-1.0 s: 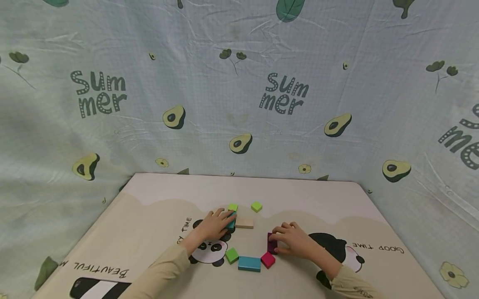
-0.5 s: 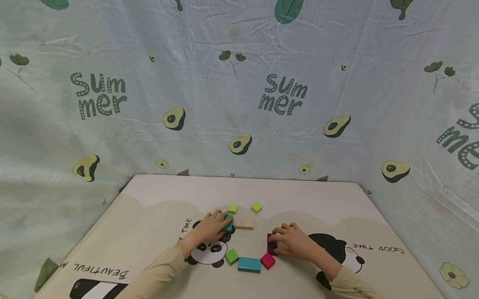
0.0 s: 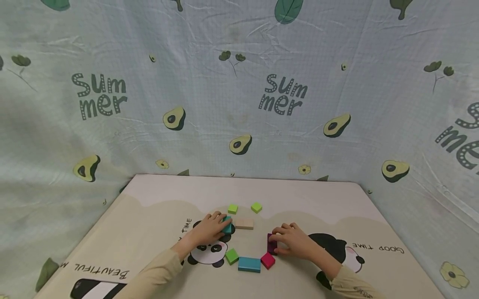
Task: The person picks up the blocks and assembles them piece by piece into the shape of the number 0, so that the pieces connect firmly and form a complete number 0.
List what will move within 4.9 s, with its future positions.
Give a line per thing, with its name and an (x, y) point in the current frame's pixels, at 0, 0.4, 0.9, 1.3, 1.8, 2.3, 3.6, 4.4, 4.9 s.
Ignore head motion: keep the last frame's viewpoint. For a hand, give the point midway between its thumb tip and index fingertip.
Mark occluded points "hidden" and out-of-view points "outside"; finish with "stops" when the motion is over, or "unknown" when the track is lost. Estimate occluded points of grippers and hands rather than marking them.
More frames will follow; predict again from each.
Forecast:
teal rectangular block: (227, 224) (226, 226) (228, 230) (230, 234) (231, 237) stops
left hand: (225, 227) (225, 230) (226, 234) (228, 237) (228, 240) stops
right hand: (268, 247) (267, 246) (269, 247) (269, 247) (268, 247) (268, 247) (269, 247) (269, 247) (265, 228)

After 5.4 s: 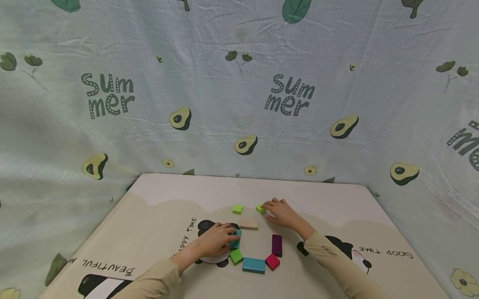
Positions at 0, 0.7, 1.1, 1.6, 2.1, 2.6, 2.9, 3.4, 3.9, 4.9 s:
lime green square block: (261, 208) (262, 209) (264, 213) (266, 216) (269, 219) (271, 222) (273, 223) (275, 226) stops
right hand: (260, 213) (257, 211) (260, 214) (261, 217) (264, 220) (266, 223) (269, 225) (270, 228) stops

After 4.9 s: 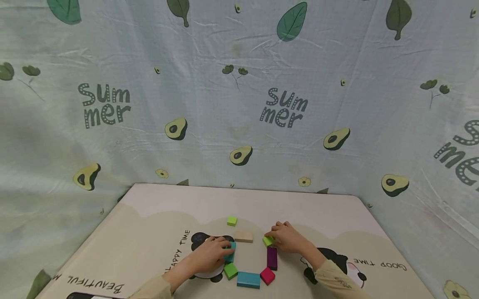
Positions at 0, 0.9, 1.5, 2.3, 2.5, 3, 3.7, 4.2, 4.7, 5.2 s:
left hand: (227, 256) (228, 256) (228, 255) (228, 255) (228, 255) (228, 256) (228, 253) (234, 246) (237, 237) (233, 225)

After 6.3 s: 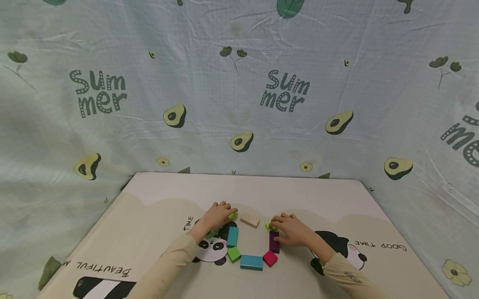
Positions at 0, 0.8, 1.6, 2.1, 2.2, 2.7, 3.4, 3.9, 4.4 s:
lime green square block: (233, 215) (236, 220) (237, 221) stops
left hand: (231, 216) (235, 222) (234, 220) (234, 220) (234, 220) (234, 219) (247, 218) stops

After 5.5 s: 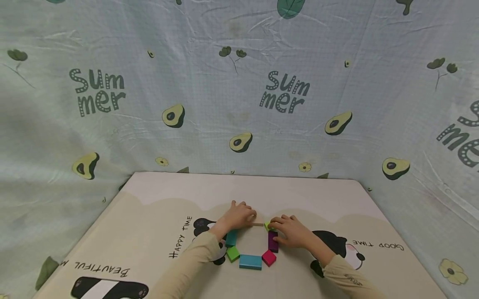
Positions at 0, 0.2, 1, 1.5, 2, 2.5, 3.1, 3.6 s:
left hand: (251, 221) (251, 221) (251, 221) (243, 216) (238, 221) stops

